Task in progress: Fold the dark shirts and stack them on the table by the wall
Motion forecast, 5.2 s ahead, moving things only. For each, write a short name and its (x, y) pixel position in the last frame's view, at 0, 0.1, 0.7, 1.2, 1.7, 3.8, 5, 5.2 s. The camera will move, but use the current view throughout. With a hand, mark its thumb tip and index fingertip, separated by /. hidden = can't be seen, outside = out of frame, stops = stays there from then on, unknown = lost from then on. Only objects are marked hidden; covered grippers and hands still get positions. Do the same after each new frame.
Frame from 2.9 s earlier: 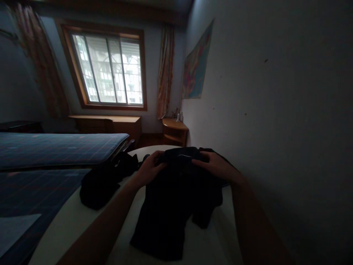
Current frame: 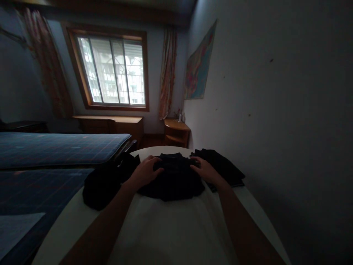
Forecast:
dark navy polo shirt: (174, 178) (175, 179) (168, 176) (169, 172) (166, 172) (169, 173) stops
left hand: (161, 170)/(160, 161) (166, 177)/(169, 167) (150, 158)/(153, 156) (150, 160)/(152, 159) (151, 155)/(147, 156) unknown
right hand: (190, 166)/(190, 158) (187, 172)/(185, 166) (185, 190)/(181, 176) (202, 168)/(197, 165) (190, 186)/(185, 176) (202, 157)/(206, 147) (189, 189)/(195, 170) (189, 186)/(193, 172)

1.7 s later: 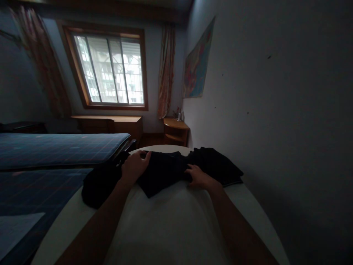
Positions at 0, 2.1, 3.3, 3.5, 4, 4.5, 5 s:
dark navy polo shirt: (164, 171) (168, 172) (169, 172) (169, 173) (170, 173) (175, 179) (173, 182)
right hand: (189, 184)/(184, 174) (201, 155)/(205, 145) (187, 188)/(194, 168) (188, 184)/(192, 171) (187, 183)/(191, 170) (222, 167)/(222, 164) (186, 213)/(183, 203)

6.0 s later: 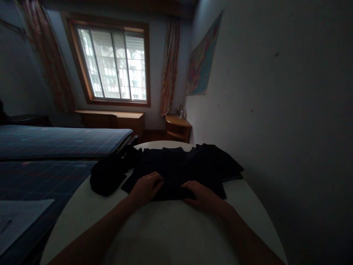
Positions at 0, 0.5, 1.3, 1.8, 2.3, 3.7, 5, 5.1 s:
dark navy polo shirt: (175, 173) (176, 176) (177, 190) (178, 198) (174, 203) (175, 190) (181, 187) (181, 188)
left hand: (162, 184)/(163, 185) (166, 211)/(171, 202) (168, 201)/(169, 184) (165, 235)/(167, 218) (148, 174)/(148, 172) (153, 157)/(155, 156) (144, 149)/(145, 141) (140, 151)/(143, 143)
right hand: (186, 200)/(180, 189) (189, 207)/(182, 204) (176, 231)/(171, 201) outside/(178, 263) (195, 190)/(188, 174) (189, 153)/(187, 151) (154, 180)/(159, 168) (151, 192)/(155, 174)

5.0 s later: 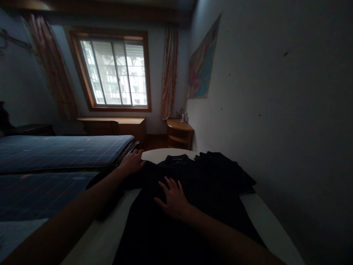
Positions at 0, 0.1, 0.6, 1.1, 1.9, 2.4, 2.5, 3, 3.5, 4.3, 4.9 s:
dark navy polo shirt: (185, 205) (185, 206) (184, 212) (184, 211) (184, 211) (182, 209) (183, 210) (184, 212) stops
left hand: (143, 160)/(144, 151) (139, 163)/(142, 154) (132, 164)/(134, 157) (130, 163)/(129, 158) (127, 175)/(123, 164) (127, 176)/(121, 165) (127, 180)/(124, 167) (124, 173)/(122, 167) (142, 198)/(147, 182) (129, 199)/(134, 201) (155, 204)/(152, 188)
right hand: (155, 198)/(159, 182) (151, 214)/(156, 189) outside unknown

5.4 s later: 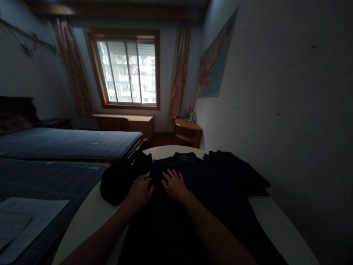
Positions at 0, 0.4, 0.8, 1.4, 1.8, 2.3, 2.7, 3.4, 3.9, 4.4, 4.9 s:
dark navy polo shirt: (194, 206) (194, 205) (194, 204) (197, 203) (201, 205) (203, 205) (203, 205) (203, 205) (204, 200) (204, 200) (202, 203)
left hand: (151, 185)/(152, 180) (149, 185)/(149, 181) (151, 186)/(149, 181) (159, 188)/(158, 185) (170, 185)/(169, 183) (183, 192)/(183, 190) (183, 205)/(189, 201) (189, 212)/(193, 196) (191, 214)/(192, 192) (190, 213)/(192, 191) (168, 187)/(172, 181)
right hand: (162, 181)/(162, 173) (161, 179)/(158, 172) (151, 170)/(156, 169) (160, 168)/(161, 167) (169, 161)/(170, 160) (175, 166)/(177, 159) (178, 167)/(178, 161) (179, 171)/(177, 168) (167, 159)/(168, 156) (171, 157)/(169, 157) (176, 180)/(172, 173)

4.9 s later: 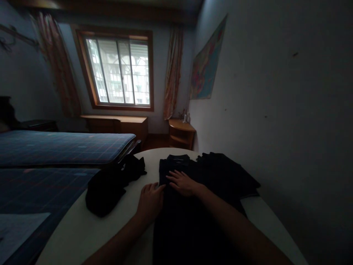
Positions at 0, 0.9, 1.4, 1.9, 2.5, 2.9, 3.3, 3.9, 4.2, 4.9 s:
dark navy polo shirt: (196, 208) (189, 201) (189, 213) (187, 214) (189, 215) (189, 216) (189, 215) (189, 216) (190, 213) (190, 212)
left hand: (161, 192)/(165, 186) (171, 219)/(168, 215) (159, 249)/(162, 255) (157, 258)/(155, 259) outside outside outside (157, 197)/(161, 186) (158, 203)/(163, 187) (160, 206)/(169, 190)
right hand: (169, 184)/(165, 177) (162, 170)/(162, 165) (175, 194)/(170, 187) (175, 196)/(170, 189) (174, 196)/(168, 192) (173, 195)/(169, 195) (174, 194)/(171, 194) (170, 211)/(165, 209) (169, 225)/(167, 216) outside/(167, 258)

